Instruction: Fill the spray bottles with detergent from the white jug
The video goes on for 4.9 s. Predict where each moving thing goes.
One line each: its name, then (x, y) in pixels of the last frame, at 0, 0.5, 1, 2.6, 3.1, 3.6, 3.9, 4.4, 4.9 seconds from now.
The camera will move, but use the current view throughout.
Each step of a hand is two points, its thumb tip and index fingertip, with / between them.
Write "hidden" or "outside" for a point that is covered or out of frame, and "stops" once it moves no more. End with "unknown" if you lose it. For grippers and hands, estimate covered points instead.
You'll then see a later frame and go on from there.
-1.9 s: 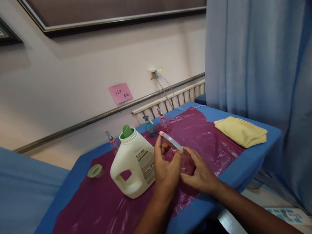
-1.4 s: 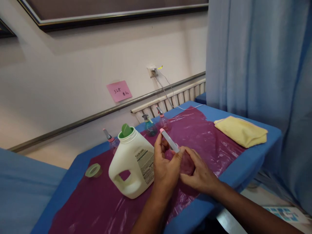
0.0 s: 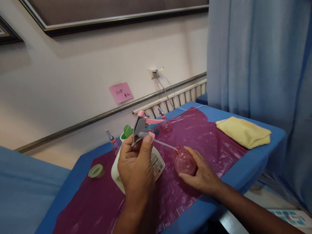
pink translucent spray bottle: (185, 162) (186, 162) (187, 168) (181, 158) (182, 156) (184, 157) (184, 158) (193, 149) (195, 122)
grey and pink spray head with tube: (140, 128) (124, 141) hidden hidden hidden hidden hidden hidden hidden
white detergent jug with green spout: (136, 162) (136, 162) (136, 162) hidden hidden (137, 162) (130, 166) (130, 167) (133, 167)
left hand: (151, 134)/(143, 132) (139, 143)/(131, 140) unknown
right hand: (182, 173)/(184, 147) (182, 173)/(184, 148) (184, 177)/(187, 152) (180, 171)/(184, 144) (179, 169)/(183, 143) (181, 168)/(185, 144) (181, 169)/(186, 146) (190, 158)/(194, 136) (194, 131)/(191, 110)

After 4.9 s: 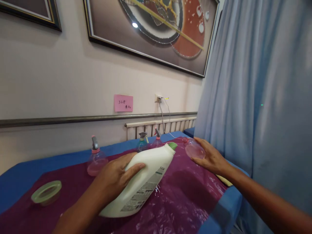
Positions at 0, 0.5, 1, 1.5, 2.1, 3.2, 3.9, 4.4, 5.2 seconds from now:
pink translucent spray bottle: (195, 150) (193, 149) (193, 148) (192, 148) stops
left hand: (144, 164)/(145, 160) (145, 167)/(147, 162) (145, 167)/(146, 164) (147, 167)/(148, 166) stops
right hand: (193, 158)/(193, 138) (192, 155)/(190, 136) (194, 155)/(189, 137) (194, 156)/(188, 138) (195, 155)/(187, 137) (196, 153)/(187, 138) (196, 151)/(187, 136) stops

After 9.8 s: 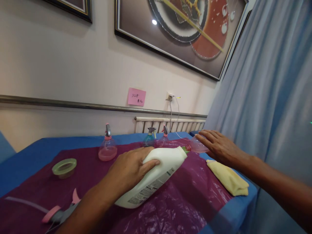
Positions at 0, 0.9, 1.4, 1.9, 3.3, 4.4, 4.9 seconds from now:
pink translucent spray bottle: (198, 144) (197, 144) (196, 142) (195, 140) (196, 152) (184, 171) (183, 174)
grey and pink spray head with tube: (60, 215) (60, 215) (60, 215) (60, 215) (60, 215) (60, 215) (66, 228)
white detergent jug with green spout: (153, 175) (152, 176) (152, 176) (153, 177) (157, 178) (148, 172) (151, 167)
left hand: (158, 160)/(157, 159) (158, 161)/(157, 160) (158, 161)/(158, 159) (158, 162)/(156, 161) (151, 166)/(147, 164) (123, 181)/(117, 182) outside/(74, 223)
right hand: (206, 148)/(194, 137) (207, 145)/(193, 137) (206, 142)/(192, 136) (202, 141)/(189, 138) (194, 160)/(194, 141) (180, 179)/(186, 162) (180, 181)/(185, 161)

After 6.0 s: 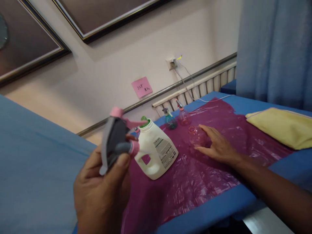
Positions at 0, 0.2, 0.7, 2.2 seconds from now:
grey and pink spray head with tube: (117, 136) (127, 104) (172, 116) (181, 118)
left hand: (130, 148)/(122, 141) (146, 115)/(136, 117) (180, 120)/(174, 118) (188, 124)/(184, 123)

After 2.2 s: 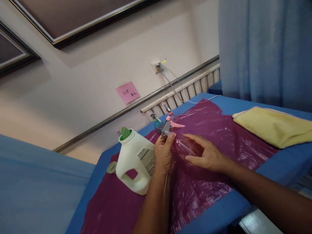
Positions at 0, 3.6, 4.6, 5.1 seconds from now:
grey and pink spray head with tube: (167, 127) (138, 127) stops
pink translucent spray bottle: hidden hidden (119, 157) (69, 200)
grey and pink spray head with tube: (119, 133) hidden (120, 142) (48, 183)
left hand: (174, 134)/(172, 132) (119, 135)/(118, 136) (127, 145)/(127, 146) (75, 180)/(73, 178)
right hand: (187, 156)/(183, 136) (190, 152)/(188, 143) (190, 155)/(189, 145) (190, 155)/(188, 146)

